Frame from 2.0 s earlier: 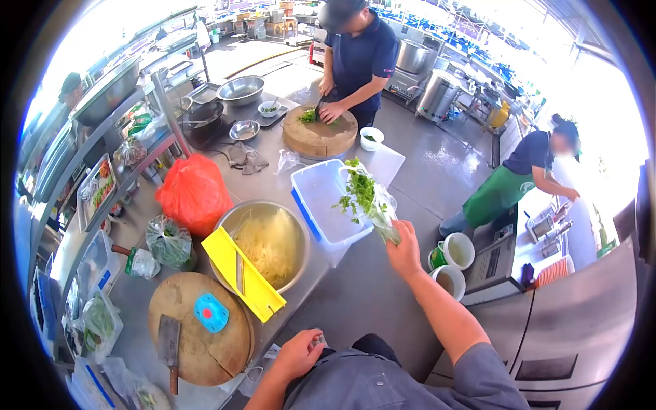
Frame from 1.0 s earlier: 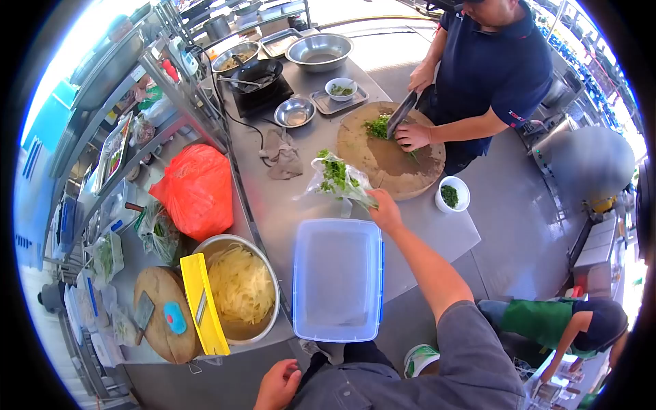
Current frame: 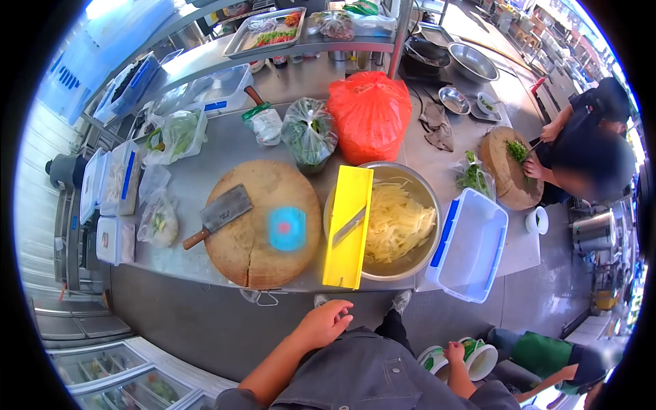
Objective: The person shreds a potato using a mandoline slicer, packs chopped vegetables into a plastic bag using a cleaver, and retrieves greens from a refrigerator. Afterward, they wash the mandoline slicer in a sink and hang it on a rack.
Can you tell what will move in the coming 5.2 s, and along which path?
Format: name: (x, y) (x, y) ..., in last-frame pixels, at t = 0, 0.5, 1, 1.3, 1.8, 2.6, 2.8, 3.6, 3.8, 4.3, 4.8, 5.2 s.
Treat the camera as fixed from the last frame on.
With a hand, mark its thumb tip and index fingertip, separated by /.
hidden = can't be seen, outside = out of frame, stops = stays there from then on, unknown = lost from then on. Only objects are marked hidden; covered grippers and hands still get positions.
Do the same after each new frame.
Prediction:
yellow mandoline slicer: (348, 227) (348, 227) (351, 230) (345, 239) (257, 272) (107, 289) (96, 273) (70, 255) (69, 248) (60, 237) (58, 230) (57, 238)
left hand: (350, 319)/(350, 306) (309, 289)/(306, 277) (333, 275)/(337, 273) (326, 297)/(334, 289) (263, 343)/(266, 328) (120, 342)/(123, 330) (123, 339)/(126, 336) (108, 328)/(110, 327) (86, 305)/(88, 305) (92, 305)/(94, 307) (67, 270)/(68, 271) (60, 267)/(61, 268)
right hand: (450, 339)/(449, 340) (399, 297)/(398, 294) (404, 309)/(400, 307) (375, 301)/(376, 286) (276, 327)/(269, 310) (111, 319)/(113, 312) (98, 298)/(99, 293) (68, 265)/(69, 264) (68, 256)/(68, 255) (60, 243)/(60, 243) (56, 235)/(56, 235) (56, 238)/(57, 239)

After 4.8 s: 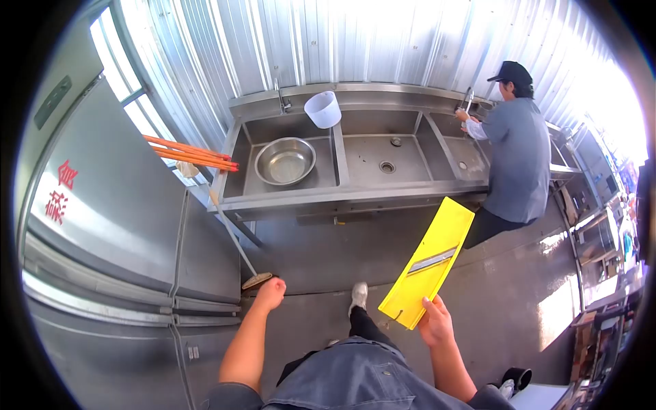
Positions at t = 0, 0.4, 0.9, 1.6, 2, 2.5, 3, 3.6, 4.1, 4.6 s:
yellow mandoline slicer: (429, 262) (364, 164) (312, 154) (292, 146) (282, 131) (278, 134) (270, 132) (271, 125) (278, 123) (280, 130)
left hand: (283, 287)/(283, 289) (267, 186)/(265, 184) (283, 114)/(278, 113) (281, 107)/(287, 110) (269, 135)/(268, 138) (270, 148)/(272, 149) (268, 140)/(270, 142) (272, 126)/(275, 127) (278, 124)/(282, 125) (281, 135)/(284, 135)
right hand: (425, 298)/(420, 288) (372, 185)/(366, 183) (316, 163)/(314, 166) (294, 152)/(294, 155) (285, 137)/(285, 140) (282, 136)/(280, 141) (285, 114)/(282, 116) (283, 121)/(281, 125) (289, 122)/(289, 124) (291, 131)/(292, 136)

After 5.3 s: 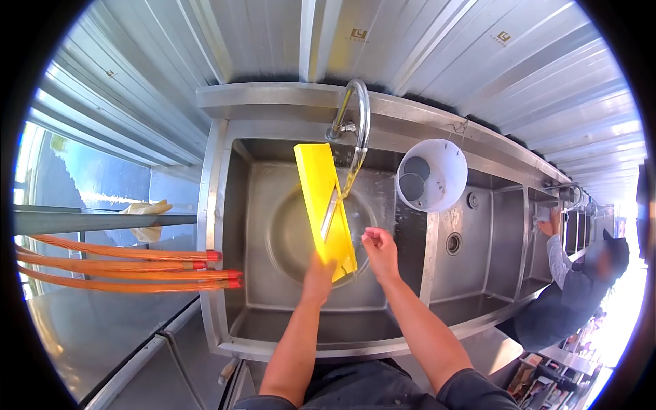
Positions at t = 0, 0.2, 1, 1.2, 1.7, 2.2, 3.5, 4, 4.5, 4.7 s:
yellow mandoline slicer: (327, 210) (324, 208) (323, 208) (309, 226) (305, 202) (300, 192) (337, 222) (351, 226) (354, 239) (372, 261)
chrome faucet handle: (350, 127) (350, 127) (350, 127) (350, 127) (350, 127) (350, 127) (350, 127) (350, 127) (362, 128) (368, 129)
left hand: (331, 262)/(327, 249) (331, 262)/(325, 247) (338, 253)/(333, 244) (326, 255)/(319, 243) (309, 232)/(307, 224) (298, 218)/(296, 218) (340, 248)/(339, 240) (344, 245)/(347, 240) (332, 240)/(330, 235) (337, 187)/(340, 185)
right hand: (363, 237)/(367, 230) (360, 236)/(364, 229) (347, 263)/(353, 257) (333, 285)/(337, 266) (338, 255)/(341, 258) (328, 239)/(326, 244) (368, 265)/(365, 263) (377, 264)/(374, 260) (381, 274)/(377, 268) (394, 290)/(391, 288)

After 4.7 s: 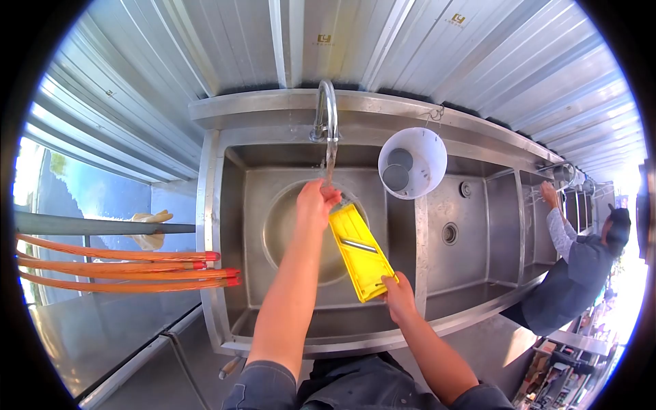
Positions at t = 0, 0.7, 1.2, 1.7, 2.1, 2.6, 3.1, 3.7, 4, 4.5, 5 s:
yellow mandoline slicer: (361, 249) (408, 274) (496, 354) outside outside outside outside outside outside outside outside
chrome faucet handle: (341, 124) (360, 121) (416, 182) hidden hidden hidden hidden hidden hidden hidden hidden
left hand: (320, 181)/(324, 180) (337, 134)/(341, 134) (404, 287)/(402, 282) outside outside outside outside (514, 385)/(513, 383) (514, 388)/(513, 387) (513, 389)/(512, 389) (511, 393)/(511, 393)
right hand: (384, 277)/(382, 275) (433, 313)/(438, 310) (501, 375)/(495, 375) outside outside outside outside unknown

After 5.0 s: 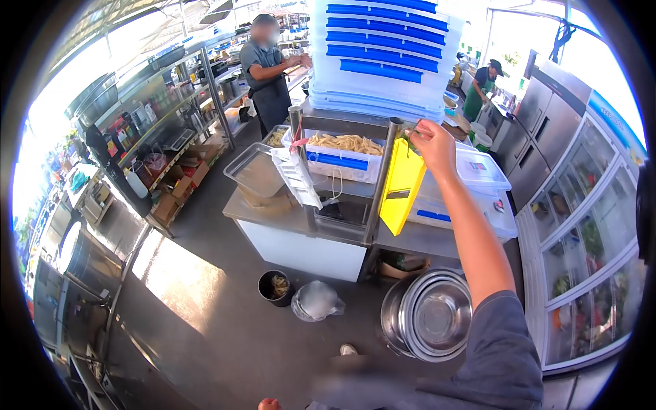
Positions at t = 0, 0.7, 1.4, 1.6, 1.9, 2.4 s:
right hand: (409, 133)/(419, 122) (389, 128)/(398, 121) (386, 129)/(396, 112) (385, 126)/(396, 114) (387, 119)/(402, 117) (385, 120)/(403, 120)

